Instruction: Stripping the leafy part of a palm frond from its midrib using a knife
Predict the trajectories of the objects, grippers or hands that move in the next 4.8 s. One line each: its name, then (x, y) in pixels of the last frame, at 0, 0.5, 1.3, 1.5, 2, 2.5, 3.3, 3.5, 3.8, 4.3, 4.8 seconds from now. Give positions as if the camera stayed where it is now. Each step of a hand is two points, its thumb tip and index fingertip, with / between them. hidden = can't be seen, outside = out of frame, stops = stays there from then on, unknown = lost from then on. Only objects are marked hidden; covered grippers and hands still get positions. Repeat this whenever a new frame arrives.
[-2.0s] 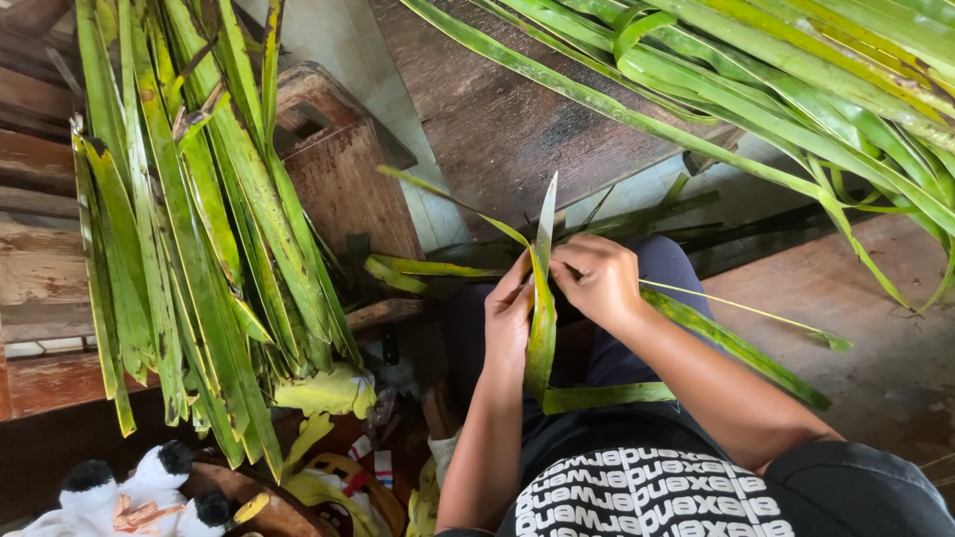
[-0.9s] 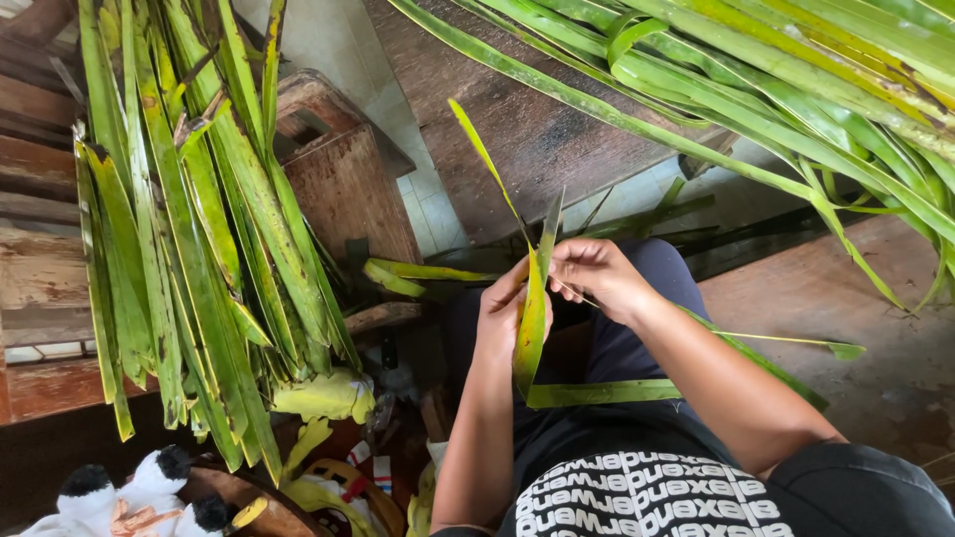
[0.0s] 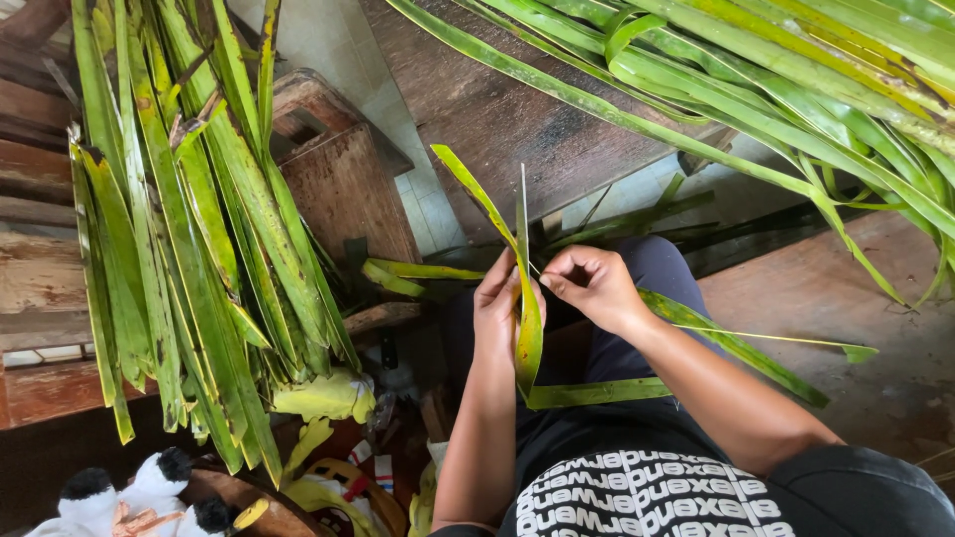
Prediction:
thin palm leaflet midrib: (597, 303) (603, 302) (597, 309) (605, 316) (611, 313) (611, 314) (607, 324) (606, 321) (610, 328) (612, 319) (628, 329)
right hand: (547, 286)/(547, 282) (540, 260)/(534, 257) (543, 285)/(542, 279) (541, 277)/(532, 271) (539, 268)/(531, 261) (538, 272)/(535, 266) (536, 260)/(529, 258) (543, 254)/(534, 258) (533, 263)/(533, 263) (544, 261)/(545, 264) (538, 274)/(538, 279)

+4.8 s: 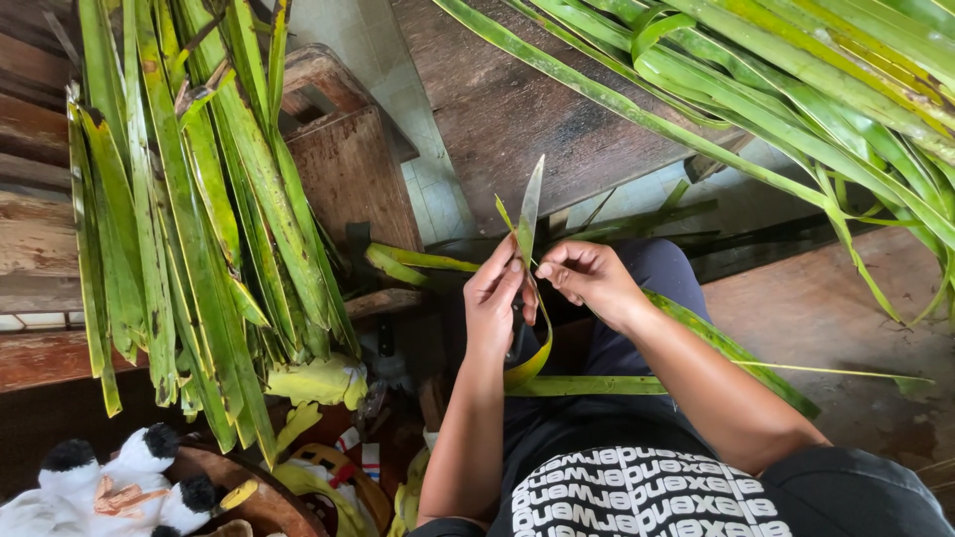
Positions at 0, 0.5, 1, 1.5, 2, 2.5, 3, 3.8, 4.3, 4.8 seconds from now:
black-handled kitchen knife: (525, 242) (535, 242) (545, 246) (539, 237) (539, 237) (508, 236) (540, 256) (575, 266) (562, 272) (556, 275)
thin palm leaflet midrib: (634, 331) (656, 319) (713, 331) (707, 331) (712, 328) (709, 320) (700, 310) (654, 294) (543, 259) (479, 256)
long green palm leaf strip: (525, 383) (537, 377) (542, 378) (547, 368) (548, 367) (541, 368) (521, 365) hidden hidden hidden
left hand: (518, 264)/(513, 232) (526, 269)/(522, 237) (533, 273)/(534, 239) (527, 268)/(521, 239) (529, 270)/(521, 240) (504, 254)/(493, 223) (532, 278)/(505, 236) (568, 284)/(564, 251) (559, 282)/(549, 245) (553, 286)/(542, 251)
right hand: (547, 271)/(547, 276) (544, 265)/(539, 259) (550, 256)/(549, 261) (549, 262)/(547, 260) (547, 262)/(546, 259) (556, 263)/(554, 262) (556, 250)/(557, 255) (591, 277)/(585, 274) (584, 273)/(576, 275) (578, 279)/(573, 281)

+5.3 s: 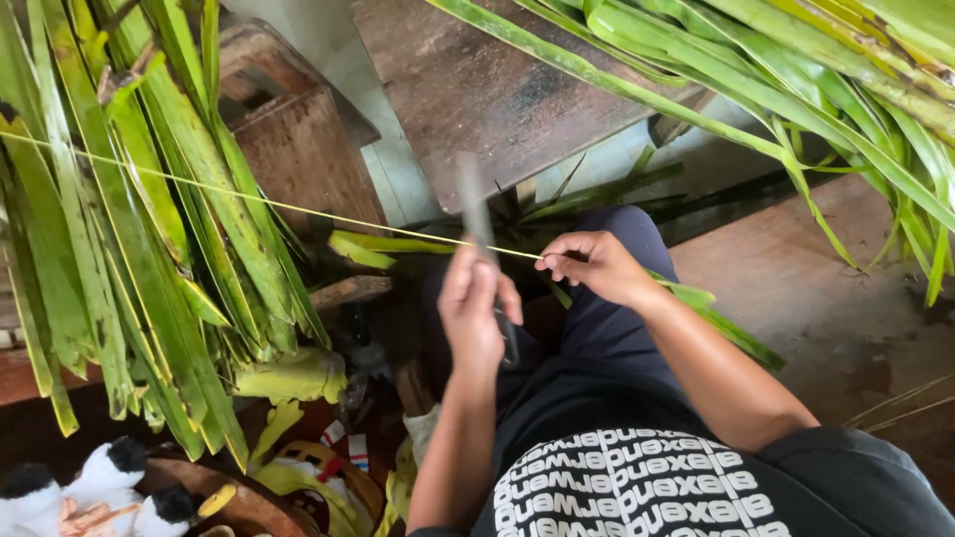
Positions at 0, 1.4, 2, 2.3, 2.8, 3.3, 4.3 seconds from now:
black-handled kitchen knife: (483, 246) (462, 246) (509, 262) (538, 279) (537, 282) (542, 283) (507, 269)
thin palm leaflet midrib: (358, 222) (401, 211) (309, 161) (339, 166) (302, 163) (346, 168) (384, 157)
left hand: (482, 267)/(466, 234) (460, 257)/(439, 227) (504, 279)/(496, 243) (534, 293)/(524, 246) (534, 294)/(528, 243) (538, 297)/(533, 247) (507, 278)/(496, 237)
right hand: (551, 262)/(542, 265) (548, 296)/(540, 290) (546, 272)/(534, 262) (549, 262)/(541, 256) (550, 264)/(553, 258) (554, 268)/(561, 272) (546, 274)/(549, 271)

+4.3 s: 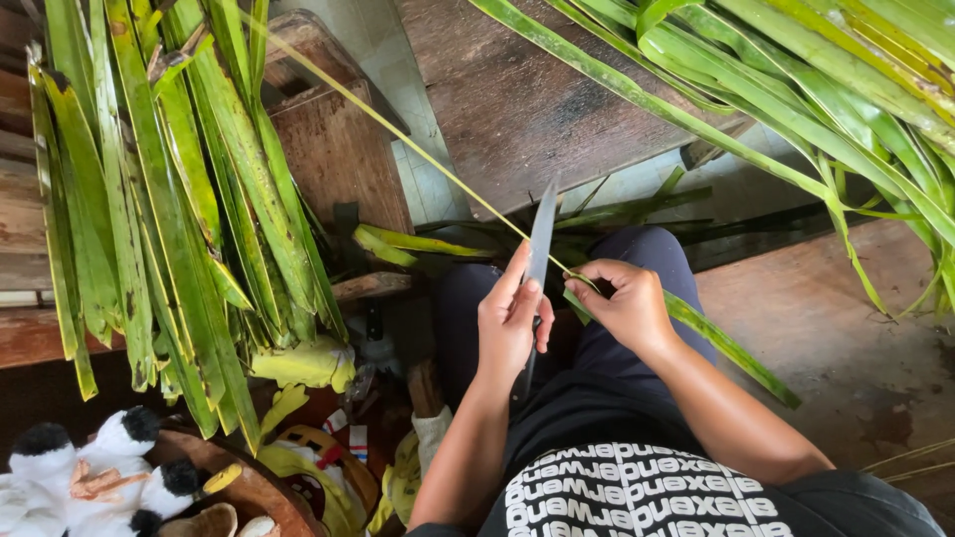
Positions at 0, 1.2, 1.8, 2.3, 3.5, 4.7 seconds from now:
black-handled kitchen knife: (536, 276) (550, 273) (573, 283) (550, 270) (535, 267) (544, 262)
thin palm leaflet midrib: (425, 155) (391, 153) (421, 143) (420, 161) (412, 159) (431, 153)
left hand: (535, 285)/(528, 243) (549, 283)/(540, 242) (570, 293)/(562, 242) (551, 282)/(541, 237) (535, 275)/(522, 232) (543, 270)/(531, 225)
right hand: (574, 285)/(577, 282) (582, 281)/(579, 268) (590, 268)/(586, 257) (575, 269)/(574, 262) (574, 265)/(572, 262) (557, 239)/(548, 232)

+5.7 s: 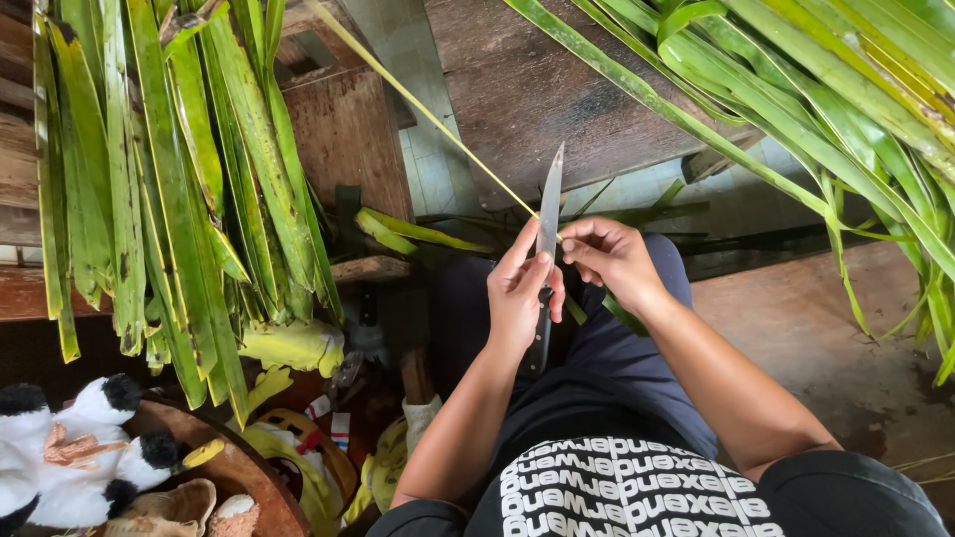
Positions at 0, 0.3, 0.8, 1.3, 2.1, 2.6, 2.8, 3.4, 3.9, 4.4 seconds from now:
black-handled kitchen knife: (546, 251) (559, 255) (552, 253) (566, 262) (558, 259) (566, 263) (563, 260) (567, 267) (551, 257) (570, 267)
thin palm leaflet midrib: (455, 140) (450, 145) (450, 148) (457, 149) (451, 152) (455, 155) (459, 156) (447, 166) (446, 160) (462, 159)
left hand: (546, 257)/(534, 216) (557, 267)/(548, 223) (551, 265)/(540, 221) (565, 274)/(556, 228) (558, 268)/(547, 224) (567, 273)/(559, 227) (563, 270)/(553, 223) (569, 275)/(561, 230) (550, 265)/(541, 222) (570, 276)/(560, 228)
right hand: (568, 247)/(565, 238) (571, 243)/(569, 238) (577, 251)/(574, 252) (577, 248)/(575, 242) (573, 251)/(571, 239) (578, 252)/(576, 246) (578, 255)/(576, 250) (576, 252)/(576, 249) (577, 262)/(576, 261) (576, 248)/(573, 246)

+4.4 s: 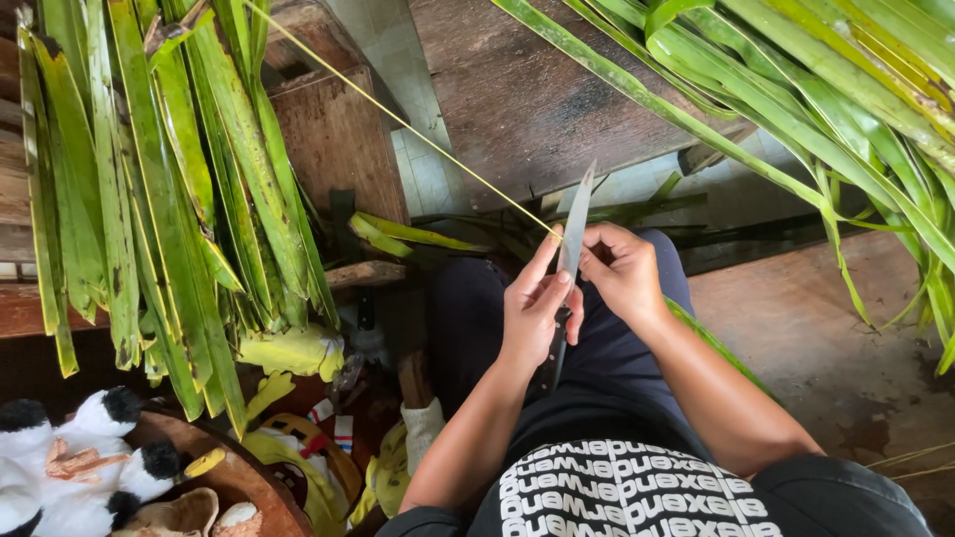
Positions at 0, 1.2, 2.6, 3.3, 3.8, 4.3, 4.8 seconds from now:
black-handled kitchen knife: (567, 267) (554, 259) (571, 265) (561, 247) (569, 264) (556, 256) (565, 264)
thin palm leaflet midrib: (455, 160) (457, 163) (471, 169) (449, 136) (464, 154) (462, 162) (473, 168)
left hand: (567, 276)/(556, 227) (554, 264)/(544, 224) (571, 272)/(562, 229) (559, 257)/(554, 214) (569, 272)/(559, 227) (554, 264)/(545, 222) (564, 270)/(556, 228)

